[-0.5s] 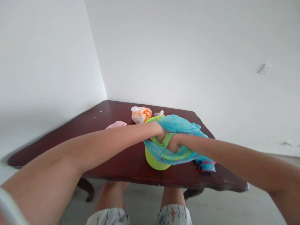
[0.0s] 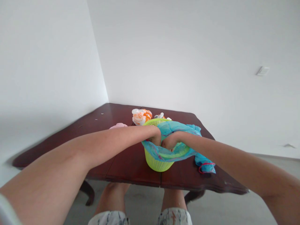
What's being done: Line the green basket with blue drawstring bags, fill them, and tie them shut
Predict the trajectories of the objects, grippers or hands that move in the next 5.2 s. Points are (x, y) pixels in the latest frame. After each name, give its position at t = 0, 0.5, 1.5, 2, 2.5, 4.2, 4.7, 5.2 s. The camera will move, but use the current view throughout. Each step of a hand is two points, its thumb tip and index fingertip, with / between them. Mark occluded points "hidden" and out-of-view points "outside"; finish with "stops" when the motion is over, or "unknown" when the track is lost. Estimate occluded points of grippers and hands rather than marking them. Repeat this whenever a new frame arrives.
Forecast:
blue drawstring bag: hidden (169, 138) (169, 131) (171, 135) (171, 140) (182, 171) (180, 167) (173, 158)

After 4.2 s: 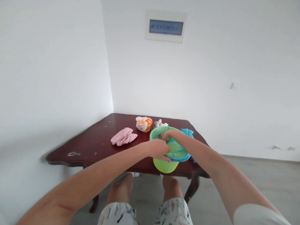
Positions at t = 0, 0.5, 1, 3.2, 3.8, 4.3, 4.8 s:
blue drawstring bag: (172, 146) (172, 144) (167, 140) (175, 128) (175, 128) (175, 128) (163, 127)
orange and white plastic bag bundle: (144, 124) (144, 124) (144, 124) (167, 133) (162, 144) (164, 138) (164, 138)
left hand: (171, 163)/(163, 156) (171, 162)/(162, 154) (167, 154)/(162, 145) (161, 135)/(164, 132) (163, 146)/(166, 145) (148, 147)/(150, 147) (152, 148)/(154, 148)

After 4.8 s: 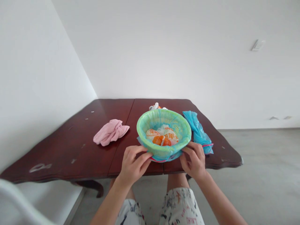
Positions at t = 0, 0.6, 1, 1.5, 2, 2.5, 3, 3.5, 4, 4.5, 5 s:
blue drawstring bag: (164, 134) (162, 136) (162, 133) (165, 129) (165, 123) (159, 136) (163, 122) (163, 121) (165, 120) (167, 128) (174, 145)
left hand: (148, 155)/(151, 155) (152, 135)/(146, 139) (140, 120)/(132, 125) (143, 102)/(142, 111) (148, 95)/(150, 94) unknown
right hand: (185, 151)/(182, 150) (189, 134)/(192, 141) (185, 117)/(191, 124) (188, 119)/(185, 120) (187, 96)/(182, 95) (176, 130)/(183, 140) (173, 111)/(178, 111) (175, 102)/(177, 102) (174, 99)/(176, 100) (193, 122)/(192, 110) (210, 132)/(209, 125)

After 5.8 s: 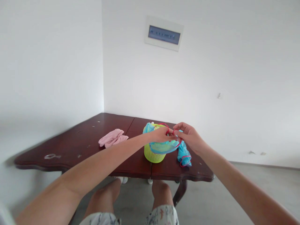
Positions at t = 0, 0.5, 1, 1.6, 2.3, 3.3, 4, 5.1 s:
blue drawstring bag: (162, 143) (164, 146) (166, 146) (162, 132) (167, 136) (162, 134) (167, 140) (162, 136)
left hand: (177, 140)/(174, 141) (173, 139)/(168, 141) (151, 131)/(152, 136) (142, 108)/(142, 108) (178, 129)/(175, 127) (162, 115)/(165, 121) (169, 132)/(181, 127) (161, 146)/(168, 139)
right hand: (172, 131)/(175, 130) (179, 140)/(179, 130) (186, 145)/(179, 159) (190, 123)/(188, 127) (170, 118)/(173, 124) (167, 127)/(171, 134) (167, 126)/(164, 128) (160, 143)/(162, 144)

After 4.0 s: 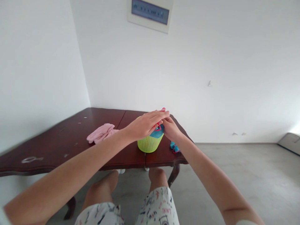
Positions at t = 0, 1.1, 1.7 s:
blue drawstring bag: (157, 131) (153, 127) (151, 123)
left hand: (158, 122)/(170, 116) (152, 137)/(159, 129) (146, 136)/(147, 132)
right hand: (157, 117)/(154, 119) (151, 134)/(154, 135) (157, 129)/(154, 118)

